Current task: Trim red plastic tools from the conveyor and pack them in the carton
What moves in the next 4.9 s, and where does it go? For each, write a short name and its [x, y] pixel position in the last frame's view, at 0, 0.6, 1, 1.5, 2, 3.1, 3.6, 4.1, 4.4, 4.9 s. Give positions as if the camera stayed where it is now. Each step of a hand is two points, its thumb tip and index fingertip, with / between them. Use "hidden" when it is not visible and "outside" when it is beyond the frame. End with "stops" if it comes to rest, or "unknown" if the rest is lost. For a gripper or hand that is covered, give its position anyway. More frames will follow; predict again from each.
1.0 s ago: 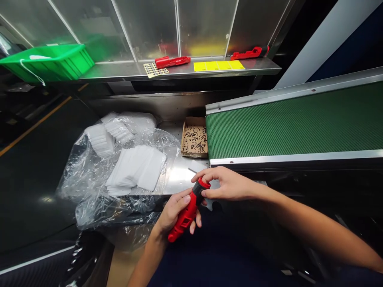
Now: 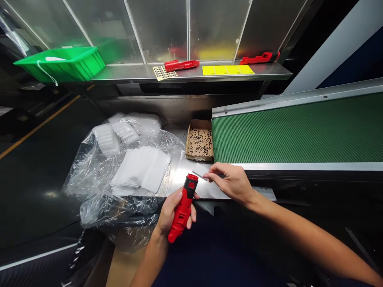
red plastic tool housing with black grip: [183, 209] [175, 208] [176, 205] [183, 208] [180, 209] [181, 181] [183, 185] [195, 202] [199, 194] [197, 192]
white rectangular pad: [200, 171] [200, 171] [199, 176] [214, 195] [207, 202] [222, 201] [216, 195] [224, 183] [222, 179] [220, 175]
left hand: [182, 191]/[197, 197] [173, 190]/[187, 193] [173, 187]/[188, 192] [178, 196]/[194, 189] [170, 185]/[190, 189] [174, 182]/[169, 175] [176, 188]/[176, 178] [190, 215]/[199, 198] [202, 204]/[203, 204] [200, 204]/[198, 204]
right hand: [204, 173]/[209, 178] [199, 180]/[196, 172] [200, 181]/[198, 171] [217, 191]/[204, 187] [207, 200]/[200, 197] [220, 213]/[209, 186] [217, 206]/[200, 183] [223, 188]/[207, 181] [220, 186]/[206, 179] [218, 182]/[204, 177]

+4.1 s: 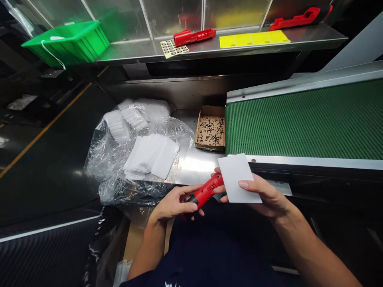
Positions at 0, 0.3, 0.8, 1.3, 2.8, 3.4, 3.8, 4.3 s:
red plastic tool housing with black grip: [204, 195] [209, 187] [207, 185] [209, 185] [209, 189] [206, 187] [202, 181] [201, 184]
white rectangular pad: [239, 179] [237, 175] [236, 170] [240, 168] [225, 179] [220, 181] [221, 178] [235, 157]
left hand: [199, 208]/[208, 189] [211, 197]/[211, 195] [210, 196]/[207, 195] [201, 178]/[215, 189] [206, 181]/[217, 179] [202, 180]/[206, 170] [199, 175]/[204, 167] [200, 179]/[208, 167]
right hand: [238, 183]/[219, 173] [234, 181]/[217, 171] [232, 177]/[215, 169] [239, 175]/[221, 165] [223, 189]/[216, 181] [222, 189]/[213, 182] [221, 191]/[211, 184] [231, 166]/[226, 157]

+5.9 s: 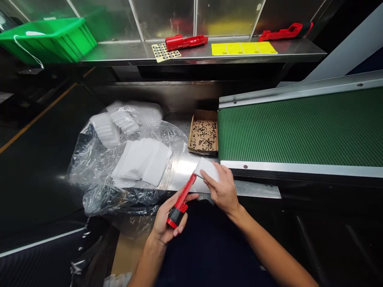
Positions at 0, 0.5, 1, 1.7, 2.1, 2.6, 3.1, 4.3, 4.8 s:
red plastic tool housing with black grip: [182, 201] [149, 211] [199, 196] [201, 200] [202, 199] [202, 194] [191, 188] [205, 184] [215, 203]
white foam sleeve: hidden hidden hidden [156, 165] [154, 164] [148, 182] [157, 201] [194, 175] [209, 171]
left hand: [179, 195]/[189, 189] [145, 206]/[154, 189] [194, 219]/[190, 194] [149, 178]/[146, 176] [144, 174]/[143, 171] [140, 180]/[140, 182] [131, 203]/[134, 205] unknown
right hand: [205, 185]/[196, 178] [199, 177]/[201, 167] [194, 195]/[190, 187] [210, 179]/[191, 182] [211, 176]/[191, 180] [191, 192]/[192, 181] [180, 190]/[183, 177] [196, 193]/[201, 182] [213, 203]/[210, 187]

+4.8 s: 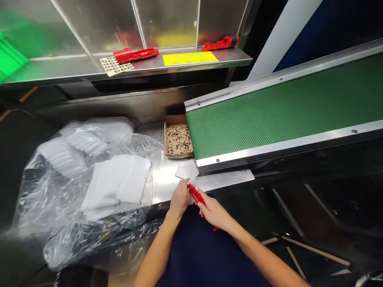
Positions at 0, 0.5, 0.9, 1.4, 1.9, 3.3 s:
red plastic tool housing with black grip: [200, 203] [203, 208] [204, 211] [202, 202] [201, 192] [172, 250]
white foam sleeve: [190, 174] [191, 178] [193, 184] [197, 188] [201, 199] [173, 241]
left hand: [184, 188]/[189, 181] [191, 194]/[194, 193] [195, 207]/[196, 208] [200, 213]/[199, 216] [194, 187]/[190, 191] [168, 262]/[163, 250]
right hand: [198, 204]/[193, 189] [198, 202]/[193, 192] [203, 199]/[199, 207] [209, 207]/[215, 219] [206, 191]/[214, 209] [175, 247]/[192, 240]

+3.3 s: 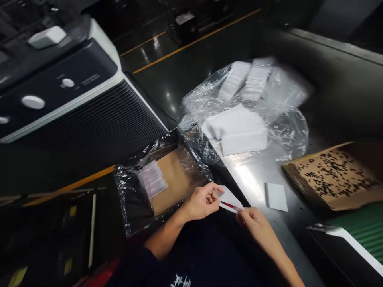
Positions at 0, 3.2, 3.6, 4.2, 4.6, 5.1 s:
right hand: [234, 209]/[244, 226] outside outside unknown

